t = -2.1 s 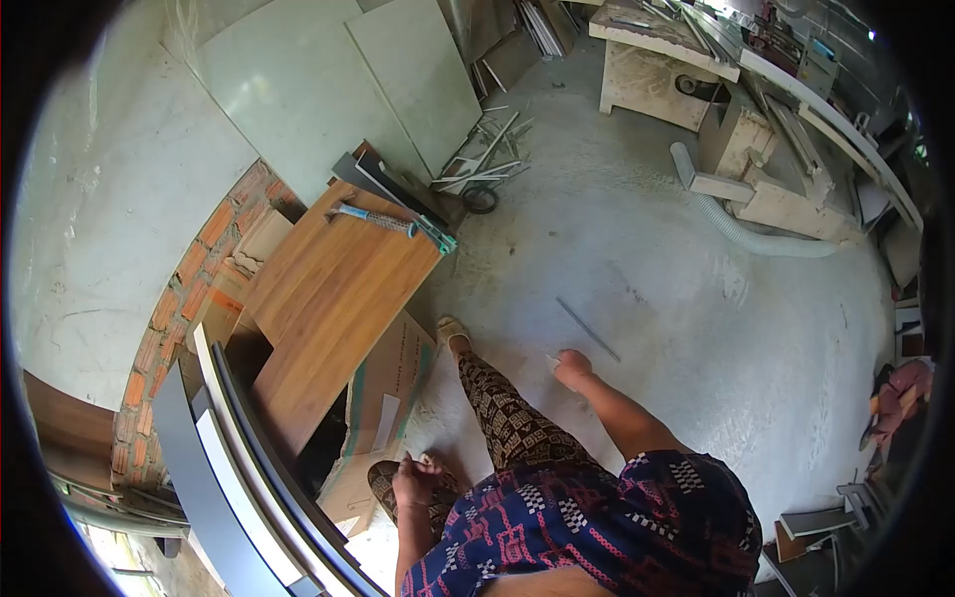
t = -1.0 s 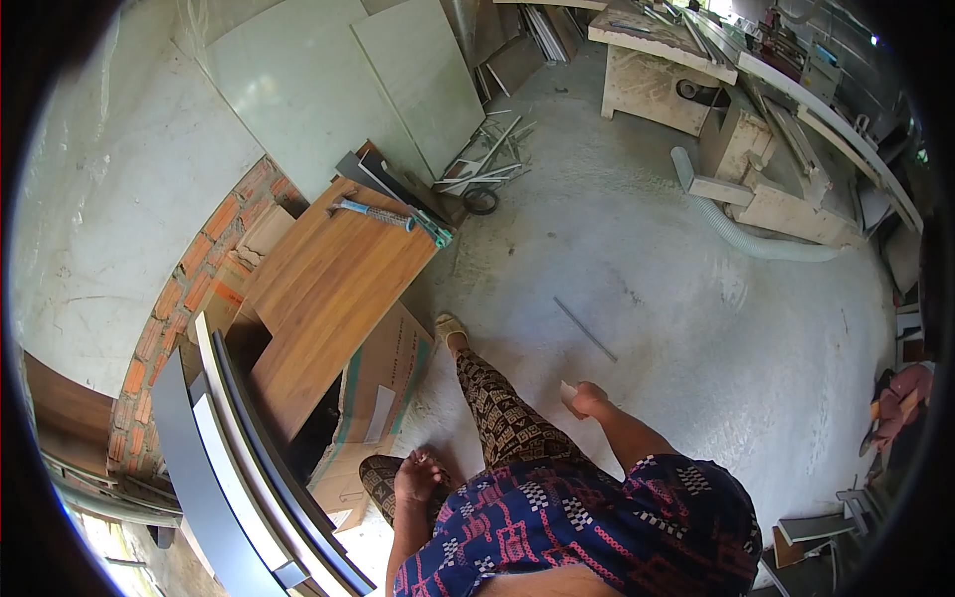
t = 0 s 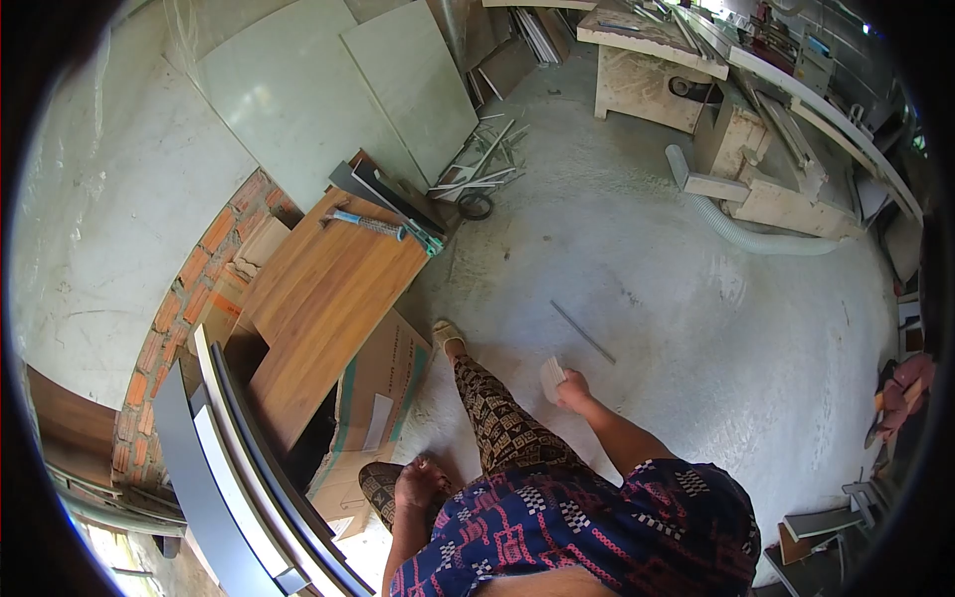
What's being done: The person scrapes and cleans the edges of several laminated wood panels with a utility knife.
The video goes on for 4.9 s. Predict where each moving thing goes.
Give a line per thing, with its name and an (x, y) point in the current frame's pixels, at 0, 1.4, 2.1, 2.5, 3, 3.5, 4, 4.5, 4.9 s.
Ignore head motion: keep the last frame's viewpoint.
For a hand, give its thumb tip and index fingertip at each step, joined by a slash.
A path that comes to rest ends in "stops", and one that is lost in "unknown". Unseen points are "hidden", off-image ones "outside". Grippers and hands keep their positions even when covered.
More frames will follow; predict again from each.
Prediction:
small corrugated cardboard piece: (552, 378) (544, 423) (590, 389) (575, 390) (562, 394) (404, 363) (449, 358) (460, 293) (386, 265)
left hand: (414, 459)/(424, 457) (529, 433)/(530, 409) (562, 427)/(568, 406) (548, 426)/(554, 405) (543, 428)/(542, 411) (398, 367)/(401, 364) (404, 362)/(393, 357) (361, 388)/(332, 354) (362, 391)/(330, 353)
right hand: (558, 387)/(556, 380) (382, 448)/(372, 478) (442, 389)/(419, 415) (435, 395)/(413, 423) (424, 397)/(402, 426) (455, 350)/(419, 370) (452, 354)/(446, 349) (465, 291)/(467, 285) (392, 256)/(393, 255)

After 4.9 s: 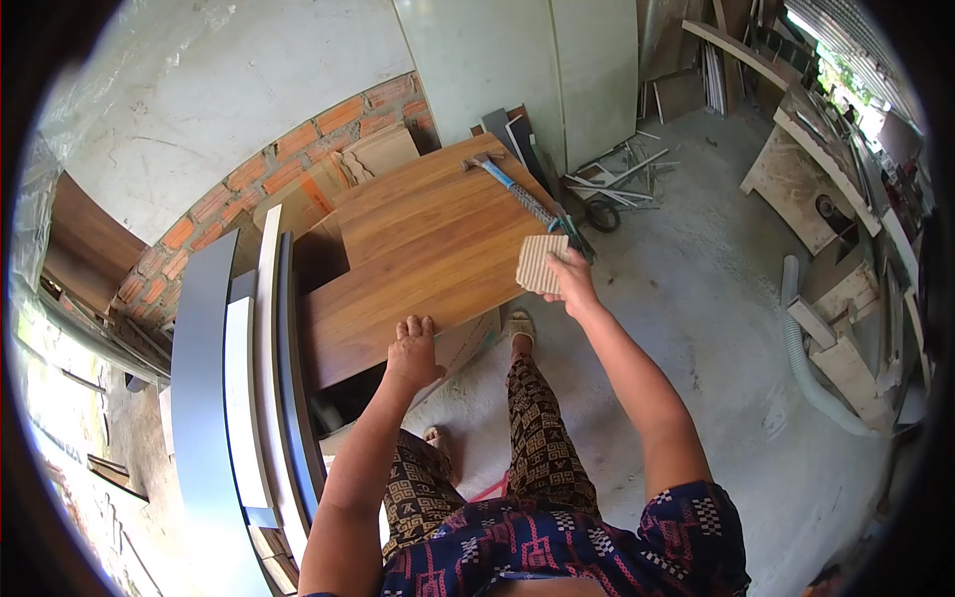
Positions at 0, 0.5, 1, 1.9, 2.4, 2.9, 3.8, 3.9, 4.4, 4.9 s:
small corrugated cardboard piece: (542, 264) (529, 252) stops
green utility knife: (575, 236) (575, 236) (570, 228) (537, 264) (496, 256) (560, 221) (603, 355) (610, 354) (602, 371) (534, 400)
short white laminated panel: (242, 403) (242, 403) (242, 403) (242, 403) (242, 403) (242, 409) (240, 385) (234, 378) (367, 373) (410, 380)
left hand: (440, 373)/(425, 317) (441, 376)/(424, 317) (441, 376)/(424, 317) (447, 370)/(425, 324) (409, 498)/(389, 461) (293, 501)/(259, 481) (257, 482)/(227, 467) (242, 482)/(231, 466) (314, 469)/(356, 464) (364, 473)/(411, 466)
right hand: (549, 255)/(547, 252) (538, 251)/(539, 254) (570, 246)/(588, 237) (547, 291)/(552, 278) (513, 277)/(525, 265) (543, 244)/(546, 232) (600, 384)/(601, 379) (606, 385)/(607, 380) (609, 399)/(606, 396) (552, 426)/(541, 418)

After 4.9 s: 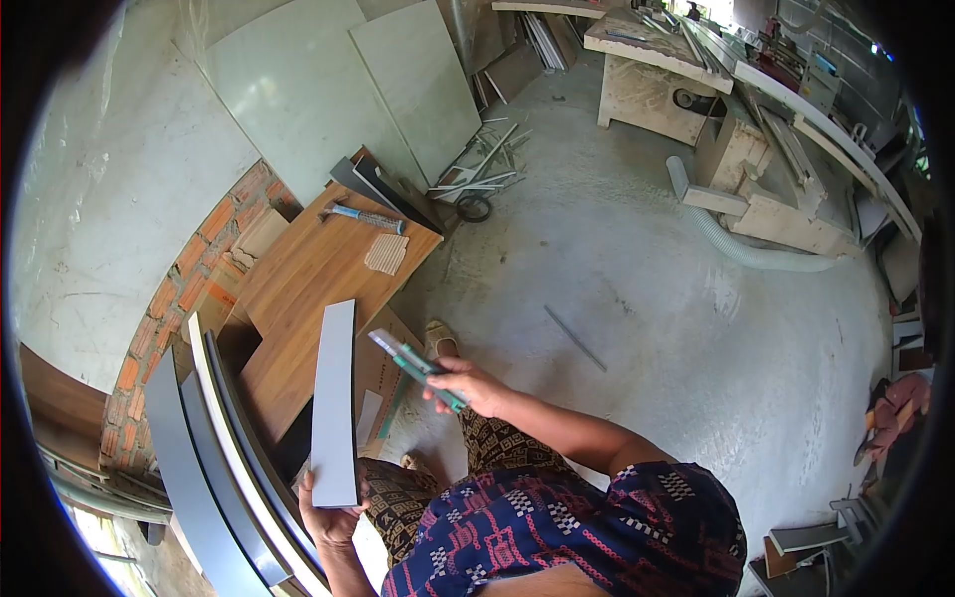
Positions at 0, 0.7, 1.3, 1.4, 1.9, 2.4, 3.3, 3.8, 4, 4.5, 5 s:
green utility knife: (418, 369) (349, 448) (343, 444) (341, 464) (336, 408) (344, 308) (334, 354) (302, 396) (325, 495) (329, 369) (317, 373)
short white laminated panel: (334, 403) (347, 404) (321, 407) stops
left hand: (303, 473)/(340, 458) (334, 482)/(331, 455) (298, 487)/(306, 474) (297, 490)/(305, 476) (300, 492)/(304, 492) (302, 494)/(305, 485) (306, 496)/(304, 501) stops
right hand: (430, 379)/(424, 378) (365, 450)/(354, 451) (360, 447)/(357, 447) (358, 467)/(353, 466) (348, 407)/(345, 410) (345, 310)/(352, 315) (342, 353)/(343, 355) (316, 398)/(317, 398) (345, 494)/(331, 486) (338, 366)/(340, 369) (328, 378)/(320, 366)

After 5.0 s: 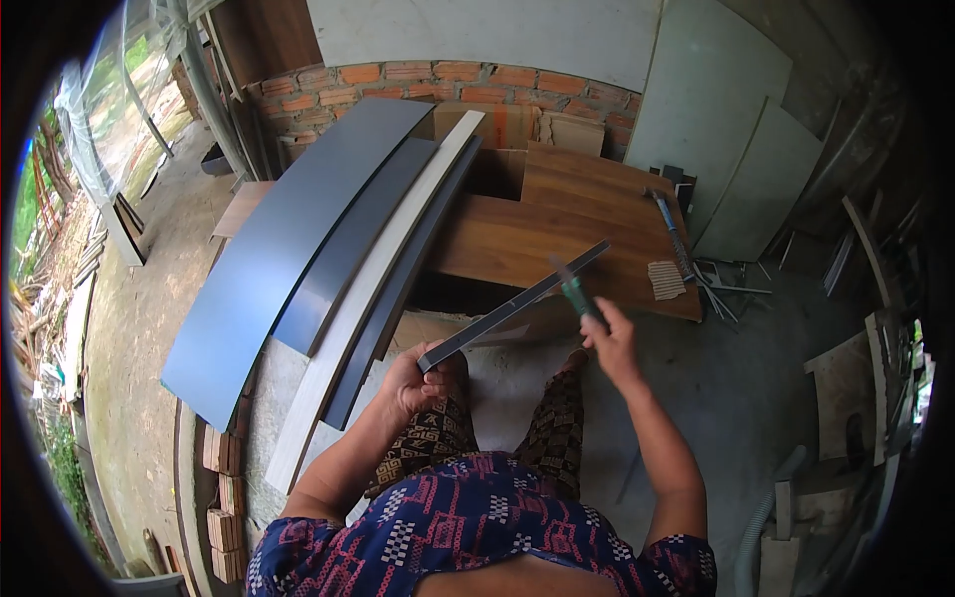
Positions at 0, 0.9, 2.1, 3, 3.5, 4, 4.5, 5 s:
green utility knife: (580, 301) (576, 296) (512, 336) (602, 274) (540, 314) (536, 329) (604, 289) (542, 327)
right hand: (586, 318)/(586, 300) (582, 327)/(577, 296) (522, 364)/(524, 331) (603, 290)/(610, 266) (546, 344)/(551, 309) (542, 356)/(546, 324) (600, 303)/(610, 282) (549, 351)/(553, 322)

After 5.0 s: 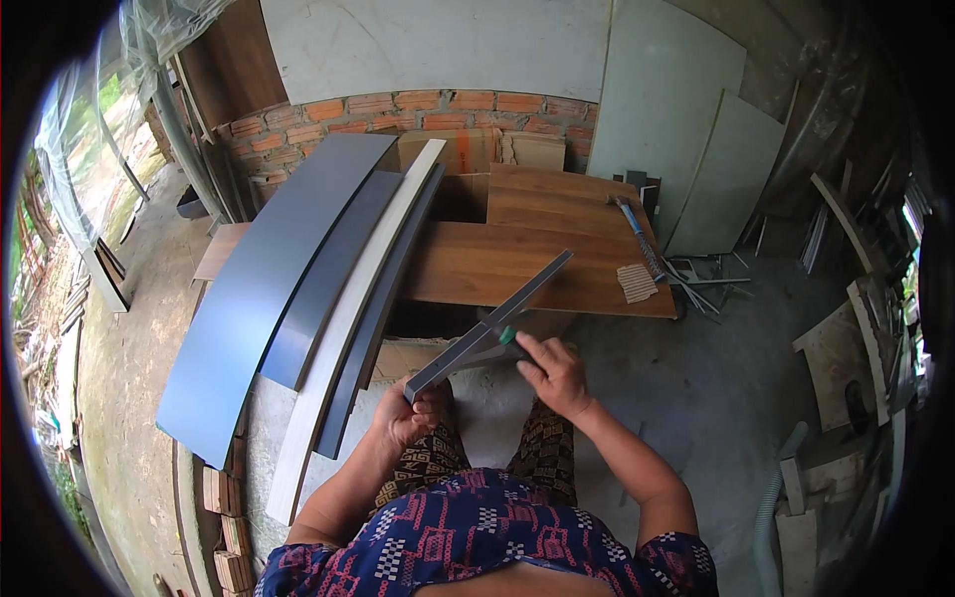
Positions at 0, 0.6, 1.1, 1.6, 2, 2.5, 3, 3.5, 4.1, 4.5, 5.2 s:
green utility knife: (513, 342) (584, 292) (470, 381) (574, 319) (478, 392) (579, 312) (479, 386) (582, 323) (563, 321) (608, 313) (595, 322)
short white laminated panel: (491, 324) (490, 324) (494, 328) (492, 337) (489, 339) (489, 340) (488, 339) (495, 340) (506, 343) (517, 353) (505, 349)
left hand: (417, 378)/(420, 383) (406, 371)/(415, 372) (409, 372)/(418, 370) (418, 377)/(426, 367) (423, 382)/(420, 367) (422, 381)/(418, 367) (421, 381)/(424, 376) (438, 385)/(435, 373) (450, 400)/(444, 382) (444, 410)/(456, 378) (446, 420)/(432, 349)
right hand: (523, 364)/(523, 335) (580, 304)/(585, 292) (488, 403)/(480, 376) (572, 336)/(579, 316) (495, 415)/(490, 388) (584, 328)/(591, 309) (499, 405)/(495, 378) (580, 338)/(585, 320) (568, 343)/(575, 318) (599, 319)/(598, 326) (570, 328)/(582, 323)

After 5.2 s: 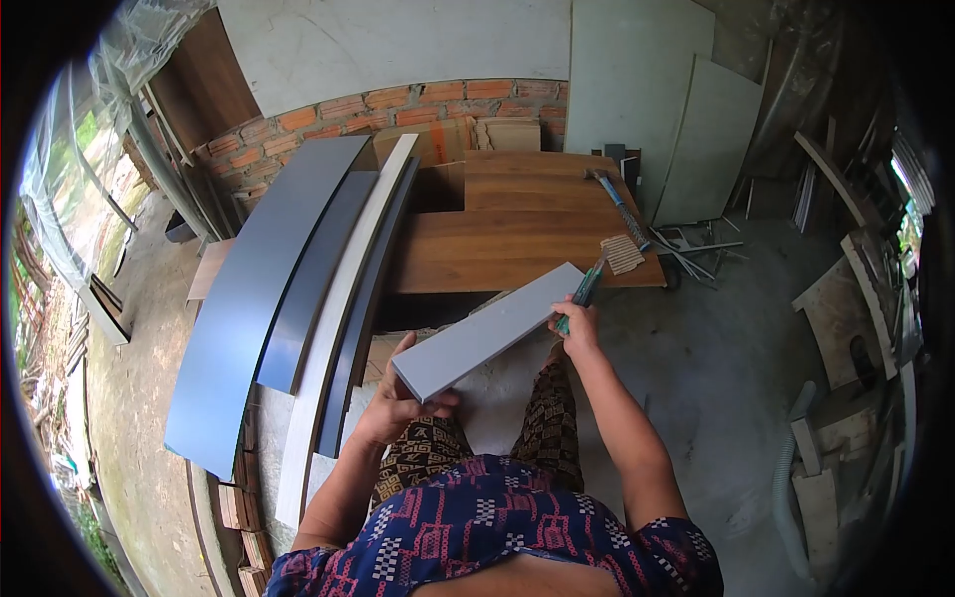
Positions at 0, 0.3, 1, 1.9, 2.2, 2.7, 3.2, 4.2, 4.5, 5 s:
green utility knife: (580, 296) (571, 294) (518, 326) (519, 317) (514, 334) (586, 303) (507, 334) (485, 349) (583, 339) (555, 413)
short white laminated panel: (489, 331) (491, 327) (493, 326) (503, 313) (509, 312) (500, 305) (498, 308) (479, 306) (481, 316) (497, 285)
left hand: (433, 406)/(415, 337) (423, 383)/(418, 343) (422, 385)/(421, 346) (437, 360)/(432, 336) (442, 364)/(435, 341) (432, 351)/(426, 330) (435, 364)/(430, 342) (400, 358)/(407, 353) (403, 361)/(412, 357) (439, 332)/(448, 323)
right hand: (555, 304)/(567, 298) (554, 302)/(560, 299) (527, 349)/(526, 319) (528, 346)/(533, 308) (527, 363)/(528, 327) (585, 323)/(596, 297) (518, 367)/(518, 332) (499, 372)/(501, 341) (580, 345)/(578, 344) (545, 421)/(548, 425)

